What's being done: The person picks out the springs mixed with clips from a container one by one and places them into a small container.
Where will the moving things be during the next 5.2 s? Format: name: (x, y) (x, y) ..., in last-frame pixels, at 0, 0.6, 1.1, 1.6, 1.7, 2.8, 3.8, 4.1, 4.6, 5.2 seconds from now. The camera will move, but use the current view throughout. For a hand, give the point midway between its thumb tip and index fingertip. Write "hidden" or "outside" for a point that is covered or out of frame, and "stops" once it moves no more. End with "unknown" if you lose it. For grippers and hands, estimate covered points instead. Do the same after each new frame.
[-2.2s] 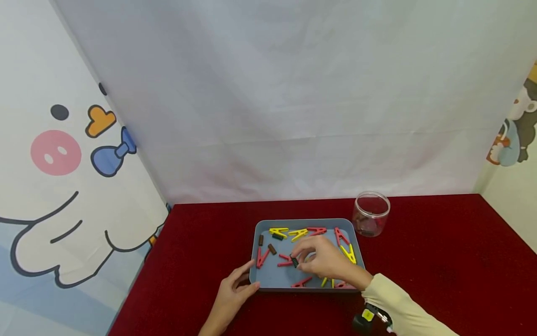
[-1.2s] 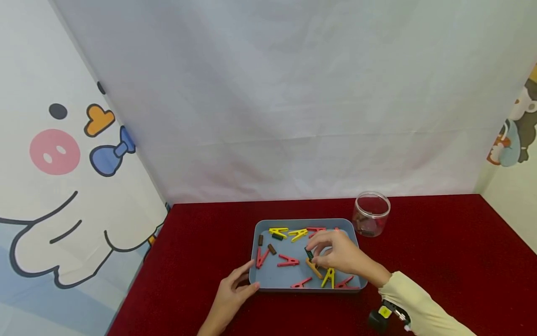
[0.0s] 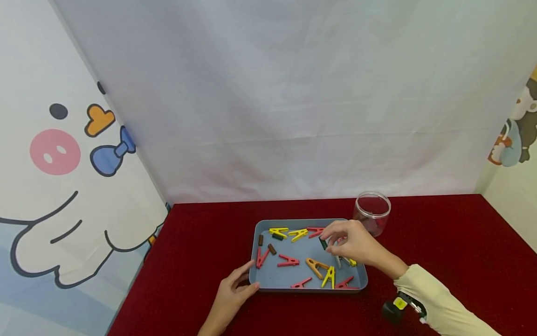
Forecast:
green spring: (324, 244) (332, 240) (340, 234) (350, 229) (352, 227) (371, 210) (373, 206) hidden hidden hidden
right hand: (317, 239) (324, 237) (333, 232) (341, 226) (343, 224) (363, 208) (364, 206) (363, 205) (353, 206) (337, 215)

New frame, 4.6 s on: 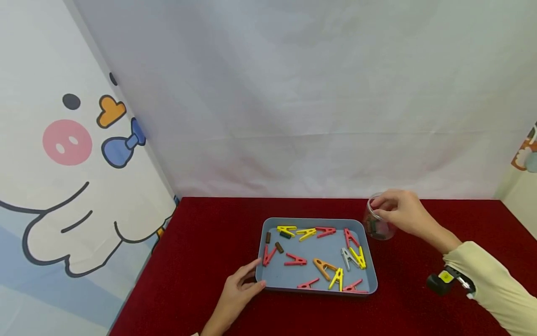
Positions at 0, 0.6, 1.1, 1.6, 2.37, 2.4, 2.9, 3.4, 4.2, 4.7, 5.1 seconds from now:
right hand: (364, 208) (347, 216) (333, 221) (324, 224) (307, 230) (306, 230) (295, 234) (285, 239) (272, 243) stops

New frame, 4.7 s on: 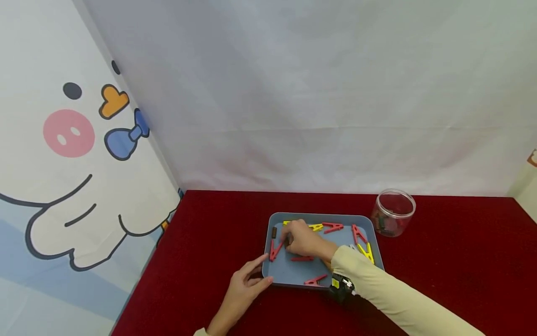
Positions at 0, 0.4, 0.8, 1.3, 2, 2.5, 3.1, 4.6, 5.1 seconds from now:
brown spring: (285, 243) (289, 242) (296, 242) (301, 242) (313, 242) (321, 241) (331, 235) (358, 221) (371, 214)
right hand: (280, 240) (282, 239) (289, 238) (294, 239) (305, 239) (313, 238) (321, 234) (348, 218) (360, 213)

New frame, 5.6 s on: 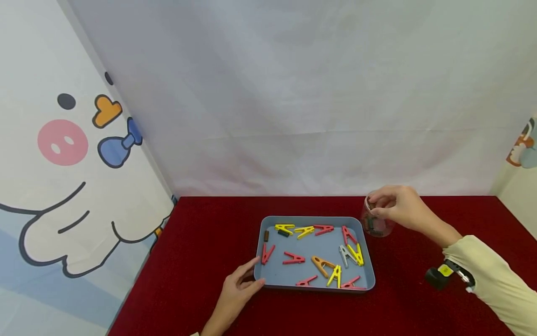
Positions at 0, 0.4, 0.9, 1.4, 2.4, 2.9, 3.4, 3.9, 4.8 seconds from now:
right hand: (361, 205) (366, 203) (369, 203) (371, 204) (355, 207) (344, 211) (332, 216) (318, 220) (296, 225)

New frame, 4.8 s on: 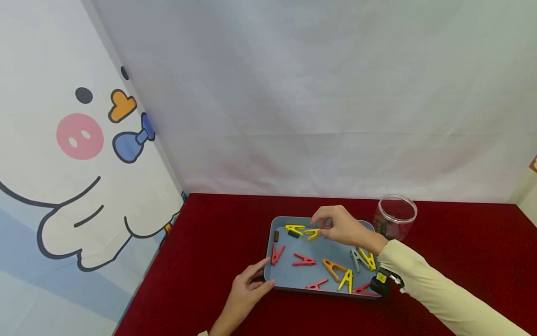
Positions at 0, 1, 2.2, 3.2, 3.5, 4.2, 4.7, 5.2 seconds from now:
green spring: (294, 234) (294, 234) hidden (298, 239) (302, 241) (307, 239) (316, 237) (326, 236)
right hand: (307, 226) (290, 236) (288, 237) (292, 234) (295, 237) (302, 239) (310, 237) (319, 236)

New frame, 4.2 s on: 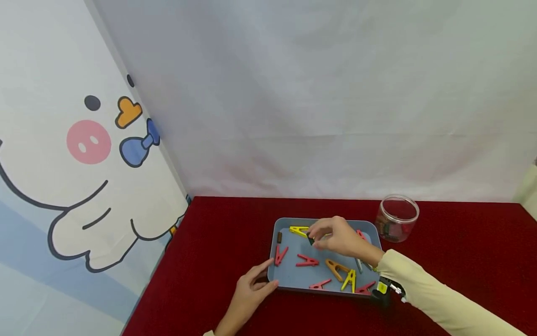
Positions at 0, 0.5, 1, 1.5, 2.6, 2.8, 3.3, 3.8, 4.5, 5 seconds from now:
green spring: (310, 239) (319, 237) (328, 235) (335, 231) (359, 223) (363, 221) (374, 216) (384, 210) (395, 204) (401, 204)
right hand: (305, 238) (313, 237) (322, 235) (331, 232) (354, 224) (358, 222) (367, 216) (377, 209) (385, 204) (389, 204)

